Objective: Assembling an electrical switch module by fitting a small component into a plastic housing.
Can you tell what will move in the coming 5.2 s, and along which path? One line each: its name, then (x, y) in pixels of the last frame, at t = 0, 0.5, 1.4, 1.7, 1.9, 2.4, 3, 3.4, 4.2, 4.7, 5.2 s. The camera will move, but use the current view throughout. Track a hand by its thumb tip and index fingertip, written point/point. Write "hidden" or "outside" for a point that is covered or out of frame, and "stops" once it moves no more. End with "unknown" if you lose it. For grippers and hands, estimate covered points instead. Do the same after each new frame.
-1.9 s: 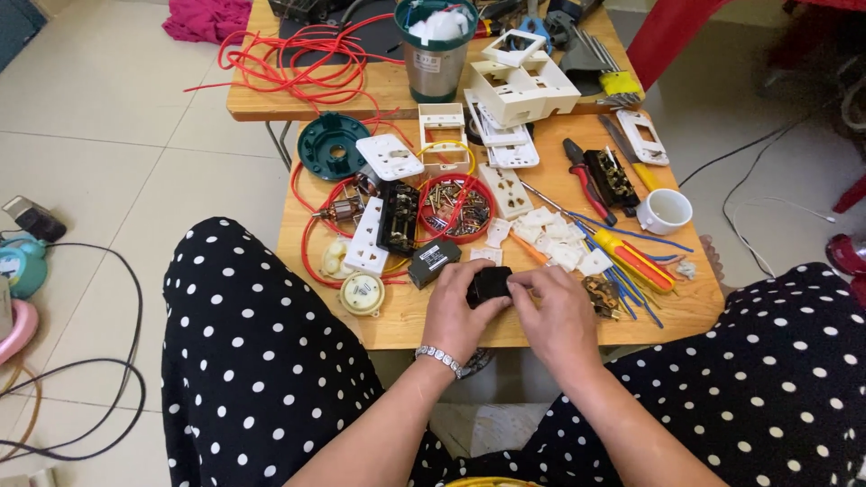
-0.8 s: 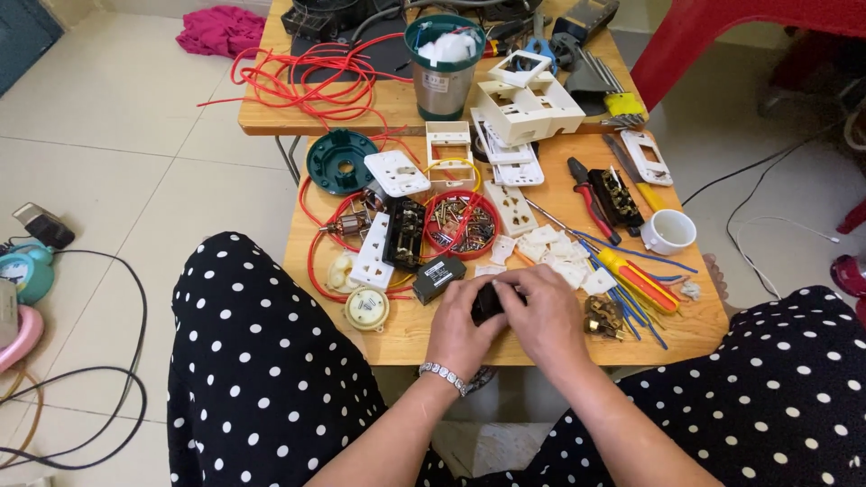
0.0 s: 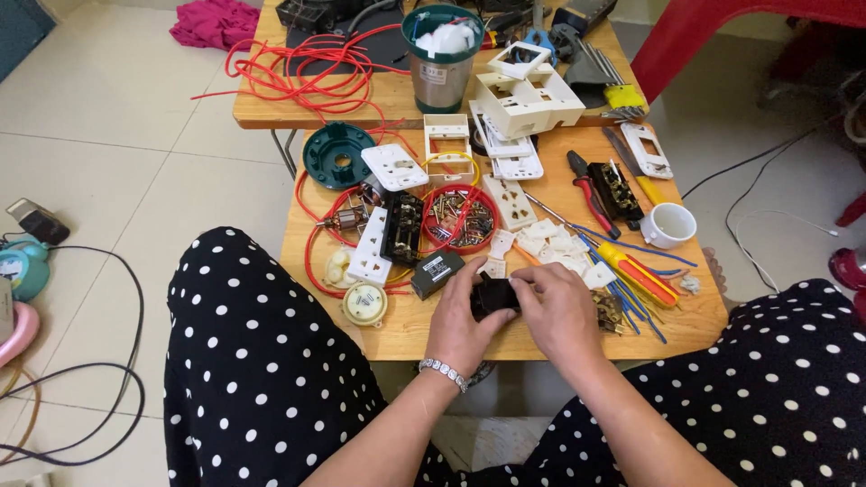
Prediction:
small white cotton wad: hidden hidden (517, 305) (493, 304) (516, 295) (520, 292) (524, 289) (527, 287) (504, 281) (513, 275) (508, 275)
left hand: (513, 316)/(484, 256) (512, 314)/(495, 269) (508, 317)/(496, 275) (501, 312)/(495, 273) (508, 316)/(495, 274) (511, 314)/(495, 273) (510, 313)/(494, 273) (510, 313)/(503, 269) (509, 308)/(493, 265) stops
right hand: (517, 286)/(514, 280) (509, 286)/(508, 279) (522, 314)/(519, 307) (502, 309)/(494, 304) (521, 305)/(518, 299) (524, 290)/(522, 286) (525, 285)/(523, 284) (531, 285)/(528, 284) (511, 292)/(505, 279) (519, 284)/(517, 273) (516, 288)/(514, 277)

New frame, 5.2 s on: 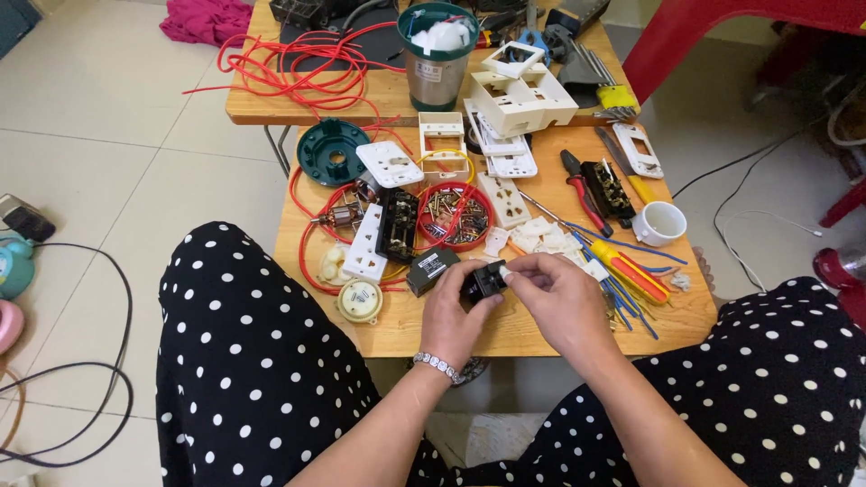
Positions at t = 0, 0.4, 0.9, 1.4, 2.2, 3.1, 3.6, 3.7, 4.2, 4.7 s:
small black plastic switch housing: (484, 281) (485, 283) (485, 281) (482, 284) (481, 286) (485, 284) (487, 285) (487, 284) (490, 296) (497, 299)
small white cotton wad: (505, 272) (501, 272) (501, 275) (494, 284) (487, 273) (506, 281) (502, 267) (507, 274) (510, 280) (517, 291)
left hand: (502, 301)/(486, 264) (501, 303)/(487, 265) (501, 302)/(485, 266) (499, 304)/(483, 268) (500, 305)/(484, 269) (499, 306)/(484, 268) (501, 304)/(484, 267) (500, 305)/(485, 267) (506, 309)/(492, 272) (512, 315)/(497, 283)
right hand: (513, 285)/(511, 274) (506, 284)/(511, 273) (508, 288)/(502, 273) (504, 295)/(499, 284) (496, 277)/(494, 270) (510, 292)/(509, 283) (507, 273)/(506, 265) (516, 284)/(514, 276) (515, 286)/(516, 279) (528, 304)/(514, 288)

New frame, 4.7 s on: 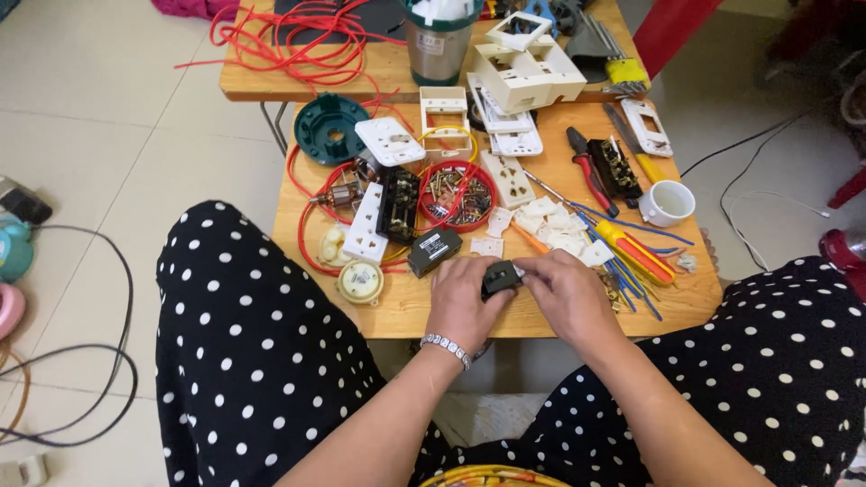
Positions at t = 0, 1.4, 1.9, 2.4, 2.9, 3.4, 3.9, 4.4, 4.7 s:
small white cotton wad: (520, 271) hidden (520, 266) (518, 265) (517, 265) (526, 288) (520, 269) (526, 283) (529, 289)
right hand: (530, 283)/(517, 267) (517, 259)/(511, 258) (521, 262)/(517, 256) (522, 267)/(517, 258) (522, 266)/(517, 259) (534, 282)/(530, 280) (527, 280)/(522, 271) (534, 287)/(532, 282) (536, 290)/(534, 285)

